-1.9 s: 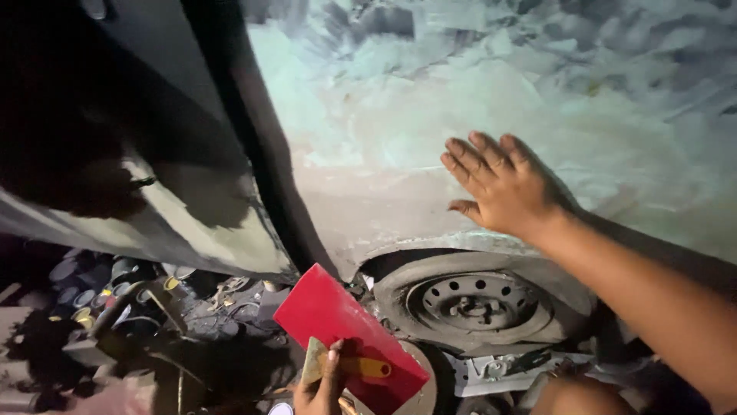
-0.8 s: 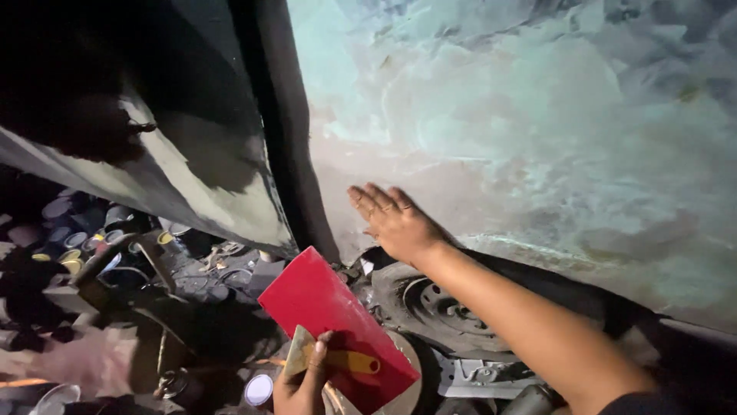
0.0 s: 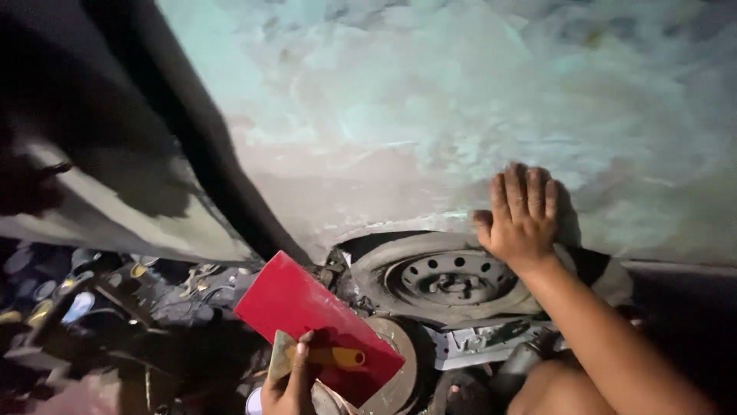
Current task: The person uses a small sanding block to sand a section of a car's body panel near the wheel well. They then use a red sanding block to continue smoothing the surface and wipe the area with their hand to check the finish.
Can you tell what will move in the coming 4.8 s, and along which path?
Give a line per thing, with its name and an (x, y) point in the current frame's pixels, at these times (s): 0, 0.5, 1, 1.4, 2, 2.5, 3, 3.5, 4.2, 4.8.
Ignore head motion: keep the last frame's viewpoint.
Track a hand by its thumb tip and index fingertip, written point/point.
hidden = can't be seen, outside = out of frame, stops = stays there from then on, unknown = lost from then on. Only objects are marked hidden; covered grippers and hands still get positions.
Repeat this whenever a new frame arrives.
red rectangular plastic spreader: (318, 327) (325, 320) (316, 323) (316, 322) (297, 325) (288, 328) (294, 326) (303, 326) (303, 325) (328, 311)
yellow-handled putty knife: (313, 356) (321, 350) (313, 352) (313, 351) (297, 357) (291, 362) (297, 359) (303, 359) (304, 357) (327, 341)
left hand: (304, 346)/(307, 335) (313, 339)/(317, 331) (306, 339)/(305, 330) (305, 336)/(306, 327) (286, 343)/(291, 333) (279, 347)/(284, 341) (284, 347)/(289, 337) (292, 348)/(295, 337) (297, 340)/(294, 334) (321, 326)/(324, 321)
right hand: (468, 217)/(490, 176) (495, 210)/(542, 170) (453, 236)/(495, 194) (433, 262)/(445, 225) (419, 275)/(424, 269) (415, 265)/(401, 250) (424, 268)/(447, 263) (453, 225)/(472, 188) (518, 201)/(577, 161) (547, 214)/(603, 177)

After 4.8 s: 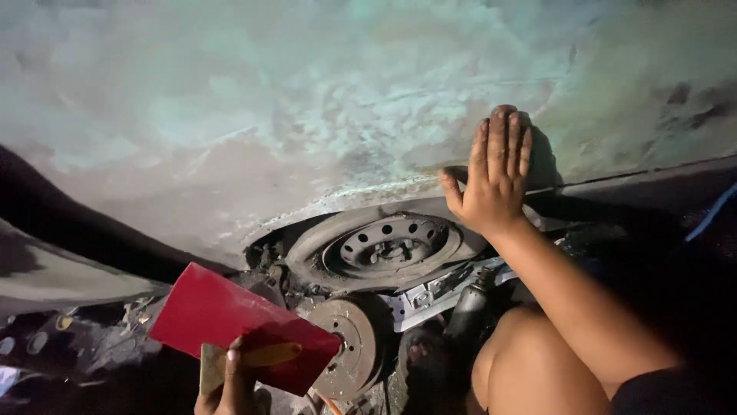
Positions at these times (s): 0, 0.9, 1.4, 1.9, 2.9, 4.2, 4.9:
red rectangular plastic spreader: (244, 327) (264, 317) (231, 345) (217, 367) (264, 329) (252, 340) (233, 355)
yellow-handled putty knife: (249, 359) (265, 345) (237, 377) (225, 401) (266, 359) (256, 376) (240, 395)
left hand: (236, 347)/(243, 338) (258, 334)/(255, 326) (222, 372)/(222, 361) (207, 396)/(212, 380) (255, 347)/(258, 336) (241, 364)/(240, 352) (225, 385)/(230, 371)
right hand: (440, 173)/(481, 124) (396, 181)/(435, 128) (305, 208)/(317, 157) (320, 202)/(328, 158) (363, 230)/(360, 195) (340, 219)/(350, 181) (322, 221)/(344, 162)

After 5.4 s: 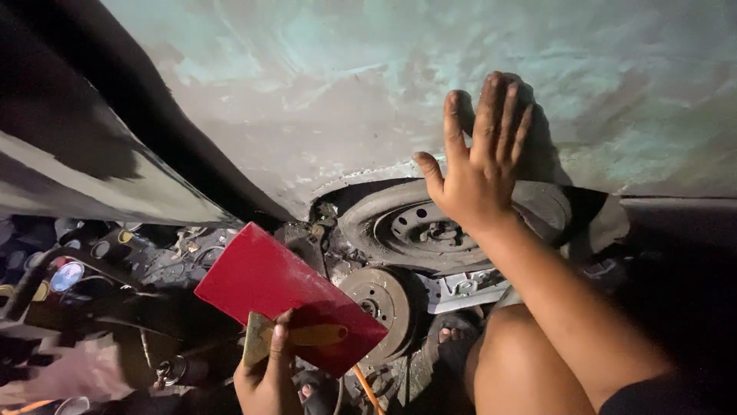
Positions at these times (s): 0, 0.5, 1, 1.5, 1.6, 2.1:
red rectangular plastic spreader: (290, 299) (305, 288) (316, 284) stops
yellow-handled putty knife: (293, 337) (307, 325) (317, 317) (316, 321) stops
left hand: (280, 325)/(286, 314) (297, 313)/(299, 301) (308, 307)/(311, 305) stops
right hand: (412, 156)/(451, 95) (430, 172)/(447, 137) (442, 152)/(497, 102) (435, 180)/(433, 171) (463, 154)/(494, 129) (395, 207)/(381, 201)

